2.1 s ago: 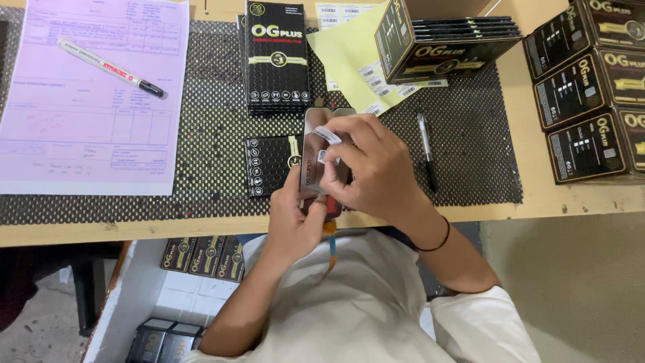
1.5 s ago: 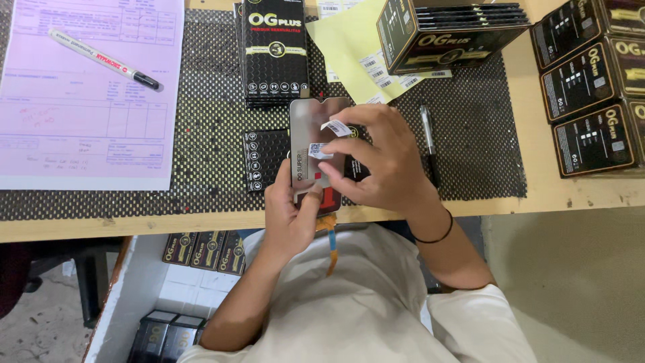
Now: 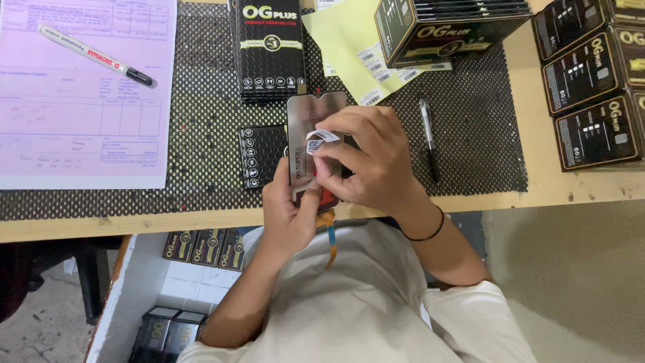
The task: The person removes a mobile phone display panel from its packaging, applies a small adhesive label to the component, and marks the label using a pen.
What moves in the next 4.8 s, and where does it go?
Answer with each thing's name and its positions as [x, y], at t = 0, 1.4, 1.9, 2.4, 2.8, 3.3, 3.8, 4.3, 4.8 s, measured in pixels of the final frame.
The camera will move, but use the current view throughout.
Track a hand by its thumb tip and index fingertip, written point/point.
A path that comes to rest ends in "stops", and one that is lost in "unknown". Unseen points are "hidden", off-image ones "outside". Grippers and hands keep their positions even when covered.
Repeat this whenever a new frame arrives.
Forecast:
silver phone display panel with orange flex cable: [315, 151] [297, 158] [300, 160] [303, 163] [302, 166] [308, 166] [298, 159] [295, 161] [293, 168]
small white barcode label: [324, 135] hidden [335, 149] [315, 146] [310, 148] [317, 149] [303, 139] [299, 140] [294, 149]
clear pen with black grip: [429, 139] [429, 139] [429, 139] [429, 139] [429, 139] [429, 139] [429, 139] [435, 131] [438, 200]
left hand: [317, 184]/[315, 177] [287, 165]/[305, 165] [297, 160]/[305, 183] [300, 171]/[307, 164] [295, 166]/[304, 189] [300, 167]/[307, 184] [292, 164]/[294, 165] [288, 162]/[293, 164] [290, 168]/[284, 157]
right hand: [320, 149]/[322, 152] [316, 169]/[309, 174] [332, 149]/[340, 121] [298, 144]/[318, 119] [325, 137]/[341, 105] [352, 139]/[344, 131] [397, 140]/[397, 127] [435, 157]/[442, 147] [403, 193]/[388, 183]

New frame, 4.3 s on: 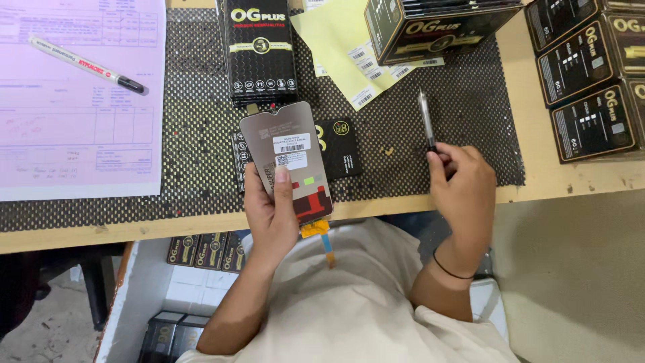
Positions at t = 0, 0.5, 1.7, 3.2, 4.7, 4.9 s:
silver phone display panel with orange flex cable: [288, 164] [287, 171] [289, 168] [295, 171] [359, 194] [406, 155]
small white barcode label: [291, 143] [287, 152] [294, 156] [298, 159] [369, 180] [433, 141]
clear pen with black grip: [428, 129] [425, 201] [345, 193] [354, 200] [478, 124] [478, 124]
black OG Plus bubble sleeve: [322, 151] [322, 151] [322, 151] [322, 151] [322, 151] [309, 153]
left hand: [281, 166]/[287, 168] [284, 172]/[278, 161] [290, 182]/[287, 183] [291, 182]/[288, 186] [327, 199]/[335, 207] [333, 169]/[320, 129]
right hand: [431, 155]/[438, 144] [397, 194]/[382, 183] [316, 146]/[327, 174] [324, 148]/[333, 179] [384, 173]/[387, 140] [458, 136]/[465, 109]

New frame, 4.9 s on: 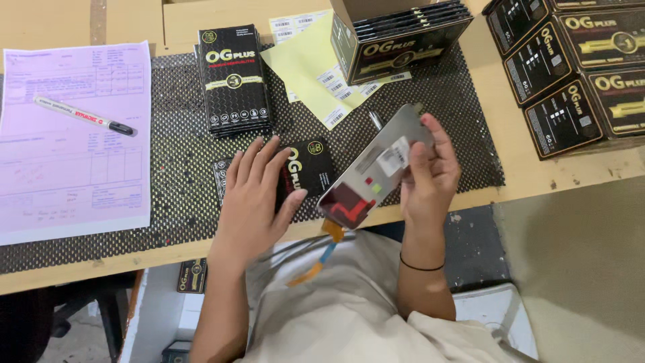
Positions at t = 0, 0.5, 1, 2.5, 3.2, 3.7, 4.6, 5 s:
silver phone display panel with orange flex cable: [377, 166] [416, 144] [369, 147] hidden hidden hidden hidden hidden
small white barcode label: [400, 151] [445, 145] hidden hidden hidden hidden hidden hidden
black OG Plus bubble sleeve: [280, 173] [294, 179] [306, 167] [423, 15] outside outside outside outside
black OG Plus bubble sleeve: [233, 76] [233, 76] [233, 76] [233, 76] [233, 76] [233, 76] [231, 72] [210, 63]
left hand: [302, 187]/[287, 151] [325, 212]/[299, 153] [349, 186]/[327, 137] [377, 59]/[376, 19] [270, 61]/[264, 56] [277, 67]/[273, 67] [234, 52]/[209, 49] [187, 49]/[176, 59]
right hand: [421, 144]/[427, 118] [463, 157]/[479, 140] [383, 168]/[385, 140] [462, 20]/[453, 3] outside outside [401, 30]/[401, 5] [389, 49]/[382, 31]

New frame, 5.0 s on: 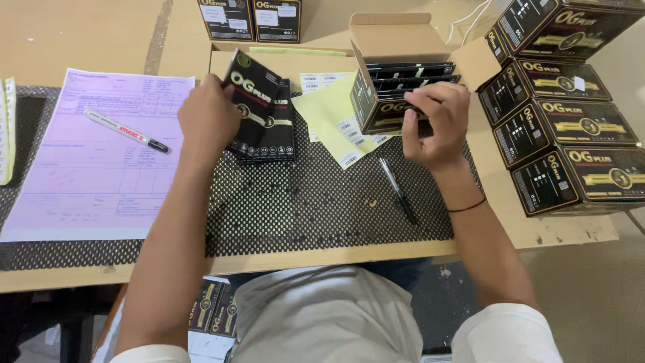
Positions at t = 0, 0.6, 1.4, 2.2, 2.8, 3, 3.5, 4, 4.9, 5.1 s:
black OG Plus bubble sleeve: [247, 103] [333, 149] [319, 167] [276, 217] stops
silver phone display panel with orange flex cable: hidden hidden [383, 126] [322, 170] [324, 171] [323, 173] [301, 169] [346, 158] [356, 139] [357, 140]
left hand: [232, 90]/[220, 96] [352, 160]/[336, 109] [353, 197]/[338, 123] [305, 205]/[312, 192] [317, 214]/[313, 191] [306, 211]/[306, 188] [327, 222]/[295, 184] [344, 219]/[335, 191] [354, 222]/[365, 222] [359, 226]/[363, 219]
right hand: [406, 110]/[403, 95] [375, 122]/[375, 119] [412, 115]/[406, 120] [343, 182]/[345, 136] [335, 180]/[333, 160] [338, 184]/[341, 157] [378, 231]/[356, 222] [356, 180]/[358, 196] [367, 159]/[360, 172] [370, 156]/[364, 170]

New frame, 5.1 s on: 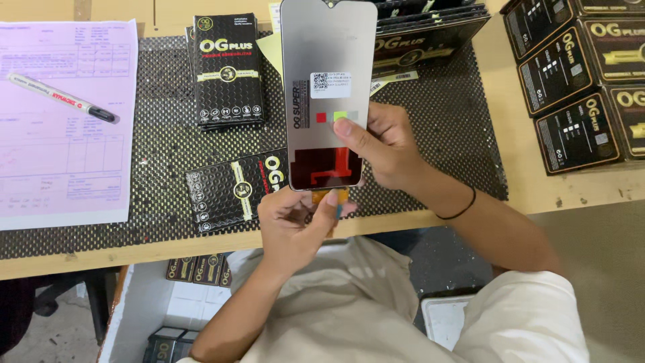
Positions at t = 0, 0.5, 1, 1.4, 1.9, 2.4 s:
silver phone display panel with orange flex cable: [326, 94] [326, 93] [368, 56] [346, 69] [343, 79] [315, 111]
left hand: [335, 202]/[340, 194] [349, 195]/[343, 184] [330, 225]/[330, 196] [346, 258]/[355, 246] [368, 287]/[365, 262] [351, 205]/[353, 196]
right hand: [343, 116]/[337, 135] [341, 117]/[336, 140] [371, 81]/[365, 105] [359, 78]/[356, 97] [359, 87]/[349, 102] [324, 125]/[321, 141]

